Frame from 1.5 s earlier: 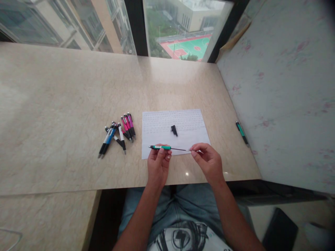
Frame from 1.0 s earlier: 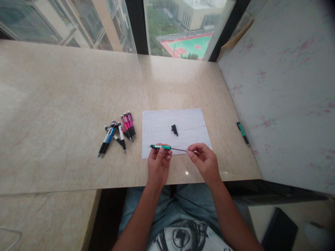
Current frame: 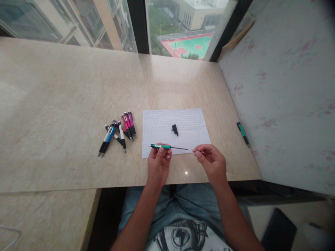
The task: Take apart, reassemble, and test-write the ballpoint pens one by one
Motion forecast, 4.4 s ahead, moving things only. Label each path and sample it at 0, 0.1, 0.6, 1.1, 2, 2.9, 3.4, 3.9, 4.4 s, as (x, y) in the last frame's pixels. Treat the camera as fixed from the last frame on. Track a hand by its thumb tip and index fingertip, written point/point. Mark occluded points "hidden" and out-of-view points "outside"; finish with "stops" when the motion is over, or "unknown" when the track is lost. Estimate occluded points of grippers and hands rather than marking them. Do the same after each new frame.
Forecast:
green ballpoint pen: (164, 146) (164, 146) (167, 148) (166, 148) (167, 148) (171, 150) stops
black lower pen barrel: (176, 130) (176, 130) (176, 130) (176, 130) (198, 152) (184, 152) stops
left hand: (163, 148)/(163, 146) (164, 148)/(163, 146) (168, 149)/(166, 147) (166, 149)/(165, 147) (167, 149)/(165, 147) (171, 151)/(169, 149) stops
right hand: (197, 153)/(198, 153) (197, 154)/(197, 153) (185, 154)/(186, 153) (177, 138)/(178, 134) (207, 156)/(204, 154) (191, 154)/(190, 157) (190, 153)/(191, 159) (189, 153)/(189, 155) (186, 157)/(187, 154)

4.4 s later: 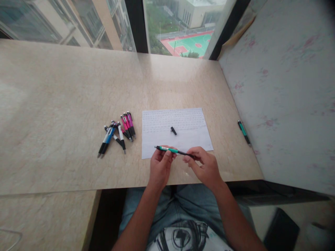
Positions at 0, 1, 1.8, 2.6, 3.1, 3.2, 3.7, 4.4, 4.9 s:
black rubber pen grip: (174, 131) (174, 131) (174, 131) (174, 131) (174, 131) (173, 131) (199, 153) (184, 154) (179, 152)
right hand: (186, 158)/(187, 155) (189, 155)/(187, 157) (187, 154)/(186, 152) (188, 152)/(189, 161) (173, 134)/(176, 132) (175, 133)/(178, 132) (205, 155)/(203, 153) (186, 158)/(182, 145) (171, 133)/(170, 133)

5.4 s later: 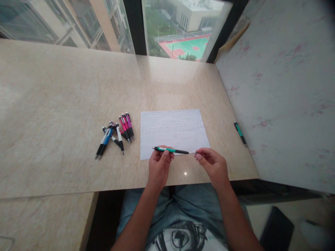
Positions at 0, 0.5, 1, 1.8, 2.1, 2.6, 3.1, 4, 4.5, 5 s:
green ballpoint pen: (170, 150) (172, 150) (173, 152) (173, 151) (173, 151) (174, 152) (179, 155) (209, 137) (209, 138) (227, 137)
black rubber pen grip: (182, 152) (185, 151) (187, 154) (186, 153) (185, 153) (185, 154) (191, 161) (203, 144) (202, 145) (215, 135)
silver pen tip cone: (195, 154) (191, 152) hidden hidden hidden hidden hidden (196, 151) (195, 151) (207, 135)
left hand: (168, 151)/(166, 149) (170, 152)/(167, 150) (171, 153)/(169, 151) (171, 153)/(169, 150) (171, 152)/(169, 150) (172, 152)/(170, 151) (181, 156)/(178, 156) (174, 154)/(177, 153) (175, 154)/(177, 152) (177, 154)/(178, 145)
right hand: (197, 156)/(196, 154) (193, 155)/(191, 154) (194, 152)/(193, 162) (191, 155)/(191, 160) (191, 155)/(190, 157) (191, 154)/(191, 161) (183, 161)/(179, 158) (206, 140)/(218, 128) (205, 142)/(220, 129) (216, 131)/(216, 134)

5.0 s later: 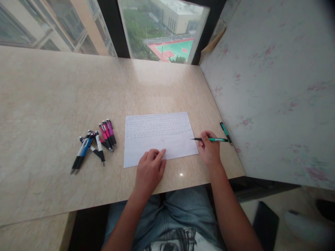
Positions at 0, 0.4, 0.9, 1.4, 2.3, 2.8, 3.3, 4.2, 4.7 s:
green ballpoint pen: (211, 139) (207, 131) (203, 128) (203, 128) (203, 128) (204, 128) (210, 129) (178, 143) (176, 142)
black rubber pen grip: (198, 139) hidden hidden hidden hidden hidden (199, 125) (175, 156) (178, 156)
silver pen tip cone: (193, 139) (191, 135) (190, 130) (190, 130) hidden hidden (196, 124) (173, 162) hidden
left hand: (163, 160)/(165, 151) (164, 159)/(167, 150) (164, 158)/(166, 150) (165, 158)/(167, 150) (164, 158)/(166, 149) (165, 158)/(166, 149) (165, 158)/(166, 150) (163, 162)/(167, 157) (165, 162)/(167, 158)
right hand: (201, 133)/(201, 137) (197, 124)/(194, 127) (192, 126)/(195, 134) (193, 126)/(195, 134) (194, 126)/(196, 134) (196, 126)/(198, 134) (204, 122)/(199, 127) (171, 142)/(181, 127) (173, 140)/(172, 136)

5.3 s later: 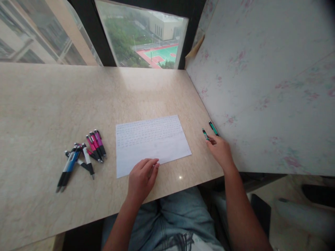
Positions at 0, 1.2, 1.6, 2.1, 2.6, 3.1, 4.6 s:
green ballpoint pen: (207, 137) (211, 128) (211, 128) (210, 133) stops
white ballpoint pen: (87, 158) (87, 158) (87, 158) (87, 158) (88, 162) (88, 158) (137, 169)
silver pen tip cone: (93, 177) (93, 177) (93, 177) (93, 177) hidden hidden (159, 163)
black rubber pen grip: (91, 169) (91, 169) (91, 169) (91, 169) (91, 171) (91, 170) (151, 165)
left hand: (157, 166)/(159, 162) (156, 166)/(158, 162) (154, 166)/(157, 162) (144, 167)/(148, 163) (96, 170)/(87, 169) (94, 172)/(89, 165) (144, 167)/(146, 165)
right hand: (207, 141)/(205, 137) (215, 133)/(214, 132) (215, 133)/(214, 132) (214, 135)/(214, 133) (192, 148)/(193, 148) (186, 152)/(186, 153) (158, 162)/(158, 163)

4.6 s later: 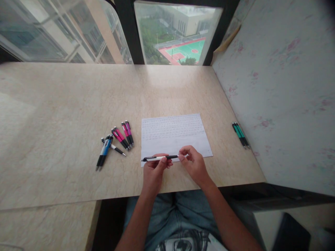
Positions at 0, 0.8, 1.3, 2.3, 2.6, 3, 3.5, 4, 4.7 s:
silver pen tip cone: (180, 156) (176, 142) (169, 141) (169, 141) hidden hidden hidden hidden hidden
black rubber pen grip: (172, 157) (167, 154) (167, 155) (176, 137) (169, 141) stops
right hand: (180, 155)/(179, 156) (178, 144)/(176, 145) (172, 140)/(169, 138) (175, 140)/(172, 135) (174, 141)/(171, 145) (175, 158)/(176, 166) (176, 160)/(175, 155) (179, 154)/(179, 162) (176, 154)/(177, 162)

